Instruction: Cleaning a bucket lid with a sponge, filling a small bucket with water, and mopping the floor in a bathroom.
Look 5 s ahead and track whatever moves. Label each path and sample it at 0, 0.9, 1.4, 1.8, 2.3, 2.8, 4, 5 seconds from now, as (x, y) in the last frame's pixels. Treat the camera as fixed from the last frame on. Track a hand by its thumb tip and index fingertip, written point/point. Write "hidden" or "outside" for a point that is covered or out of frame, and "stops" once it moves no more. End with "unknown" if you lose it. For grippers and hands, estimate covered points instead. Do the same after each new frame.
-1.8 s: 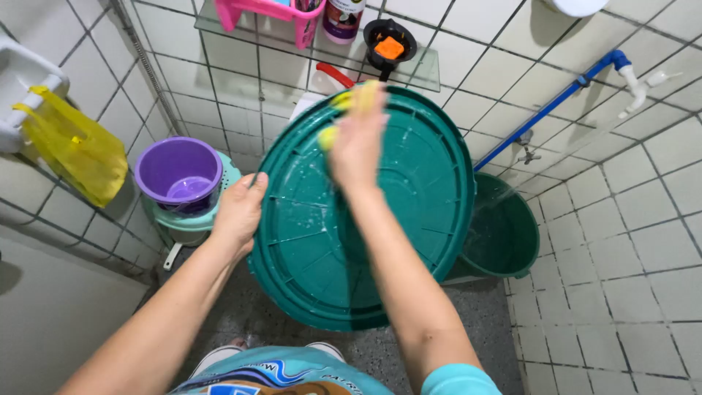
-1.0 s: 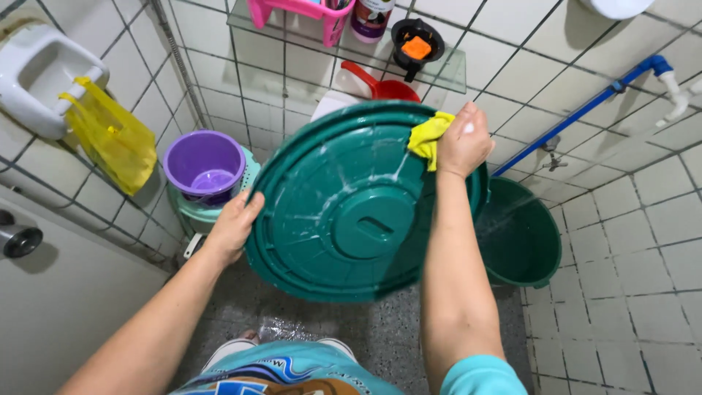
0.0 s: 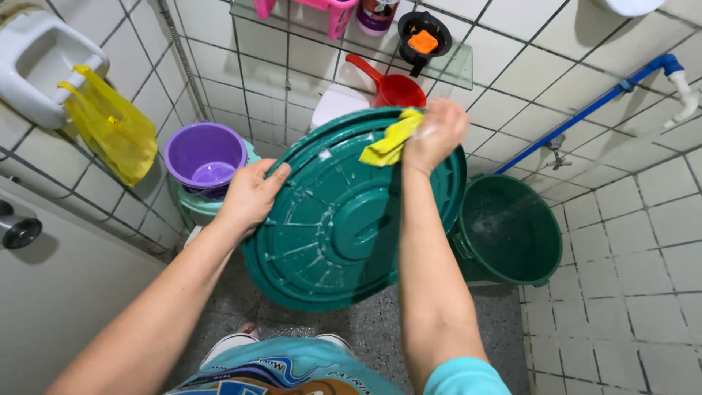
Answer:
large green bucket lid: (356, 211) (369, 205) (345, 170) (323, 165) (339, 188) (353, 199) (322, 179) (314, 163)
yellow sponge cloth: (393, 140) (336, 105) (431, 152) (330, 204) (327, 134) (333, 114) (353, 149) (328, 168)
left hand: (284, 164)/(289, 169) (271, 170)/(267, 190) (226, 163)/(236, 179) (213, 180)/(230, 186) (231, 174)/(245, 183) (237, 185)/(245, 197) (218, 176)/(230, 187) (213, 169)/(231, 176)
right hand: (436, 106)/(434, 106) (327, 118)/(332, 84) (428, 167)/(441, 151) (310, 233)/(308, 207) (302, 148)/(312, 124) (325, 120)/(351, 89) (350, 156)/(371, 131) (332, 169)/(336, 166)

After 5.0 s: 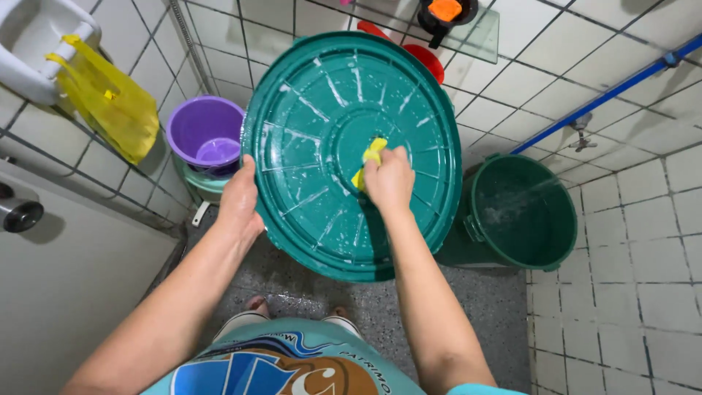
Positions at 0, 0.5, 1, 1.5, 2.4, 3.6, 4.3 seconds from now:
large green bucket lid: (356, 156) (355, 151) (367, 155) (399, 186) (377, 213) (370, 181) (368, 169)
yellow sponge cloth: (370, 160) (370, 159) (416, 173) (381, 120) (496, 155) (514, 142) (471, 151)
left hand: (252, 152)/(269, 160) (245, 149)/(266, 155) (261, 145)/(279, 151) (312, 150)/(316, 168) (289, 172)/(288, 187) (254, 142)/(268, 155) (249, 145)/(260, 152)
right hand: (374, 163)/(378, 160) (365, 180)/(368, 163) (409, 195)/(431, 177) (349, 141)/(366, 114) (499, 140)/(493, 149) (516, 130)/(536, 140) (461, 164)/(480, 139)

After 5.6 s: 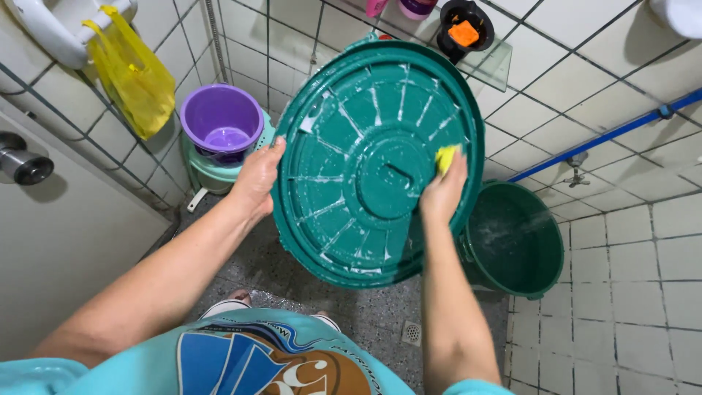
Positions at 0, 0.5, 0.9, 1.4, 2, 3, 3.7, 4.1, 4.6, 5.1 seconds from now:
large green bucket lid: (381, 167) (370, 168) (379, 177) (374, 167) (346, 195) (356, 237) (371, 219) (380, 212) (349, 215) (347, 217)
yellow sponge cloth: (445, 158) (345, 164) (367, 128) (442, 138) (338, 226) (389, 228) (396, 213) (378, 226) (330, 251) (322, 258)
left hand: (287, 132)/(290, 148) (270, 140)/(274, 155) (291, 135)/(293, 153) (278, 131)/(280, 147) (302, 168)/(300, 182) (354, 202)/(339, 214) (371, 211)/(360, 185) (358, 238)/(363, 228) (304, 258)/(307, 256) (308, 260)/(308, 260)
right hand: (444, 173)/(458, 151) (331, 190)/(331, 163) (339, 135)/(340, 106) (440, 151)/(444, 125) (331, 244)/(335, 223) (392, 241)/(384, 224) (398, 221)/(390, 206) (384, 236)/(382, 232) (325, 263)/(323, 262) (316, 270)/(314, 271)

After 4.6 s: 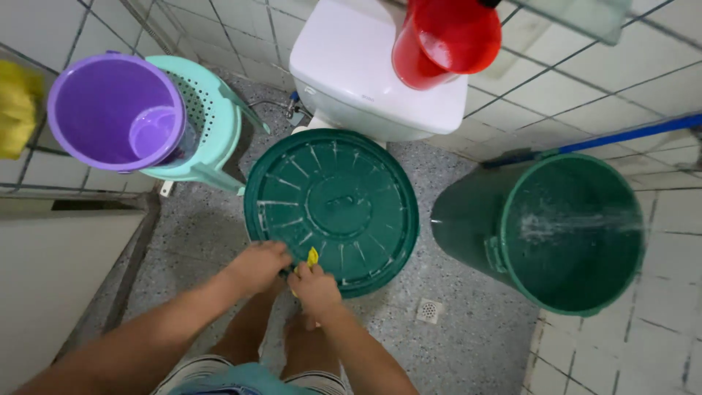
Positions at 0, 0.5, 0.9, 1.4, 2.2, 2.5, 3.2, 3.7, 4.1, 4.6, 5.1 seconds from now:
large green bucket lid: (333, 211) (327, 199) (310, 206) (698, 310) stops
yellow sponge cloth: (310, 260) (312, 256) (327, 214) (332, 214) (372, 220) stops
small purple bucket: (121, 113) (121, 113) (121, 113) (150, 123) (325, 213) (551, 276) outside outside outside outside outside
left hand: (278, 272)/(282, 267) (284, 272)/(285, 270) (287, 264)/(288, 257) (179, 150)/(198, 163) (289, 221)/(287, 227) (450, 239)/(444, 233) outside outside outside outside outside
right hand: (301, 280)/(297, 281) (300, 276)/(299, 276) (316, 239)/(314, 221) (327, 218)/(325, 208) (422, 187)/(418, 180) (574, 231)/(565, 217) outside outside outside outside outside

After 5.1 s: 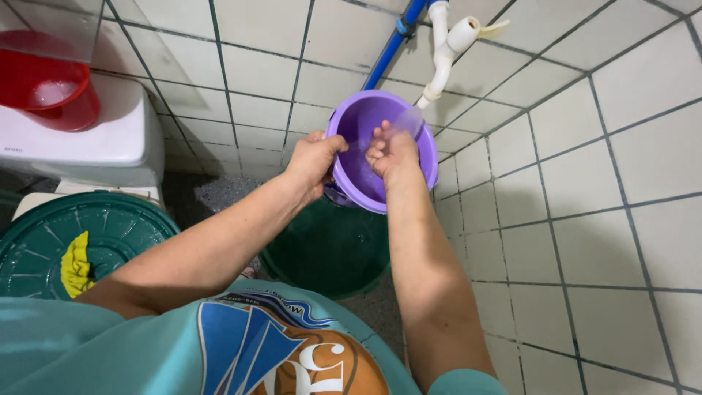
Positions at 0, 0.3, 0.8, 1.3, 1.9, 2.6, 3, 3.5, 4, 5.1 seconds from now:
small purple bucket: (380, 151) (376, 155) (377, 153) (380, 159) (385, 162) (383, 163) (382, 163) (383, 174) (375, 176) (375, 179)
left hand: (346, 149)/(340, 146) (343, 150)/(337, 145) (344, 147)/(338, 143) (348, 150)/(342, 145) (355, 151)/(348, 146) (354, 151)/(344, 144) (354, 151)/(344, 145) (353, 158)/(348, 154) (346, 163)/(342, 158) (344, 167)/(337, 162)
right hand: (380, 133)/(384, 123) (382, 129)/(383, 129) (379, 136)/(380, 132) (383, 131)/(383, 126) (387, 122)/(388, 115) (378, 122)/(379, 113) (378, 129)/(372, 122) (351, 146)/(338, 155) (365, 208)/(369, 226) (417, 212)/(414, 206)

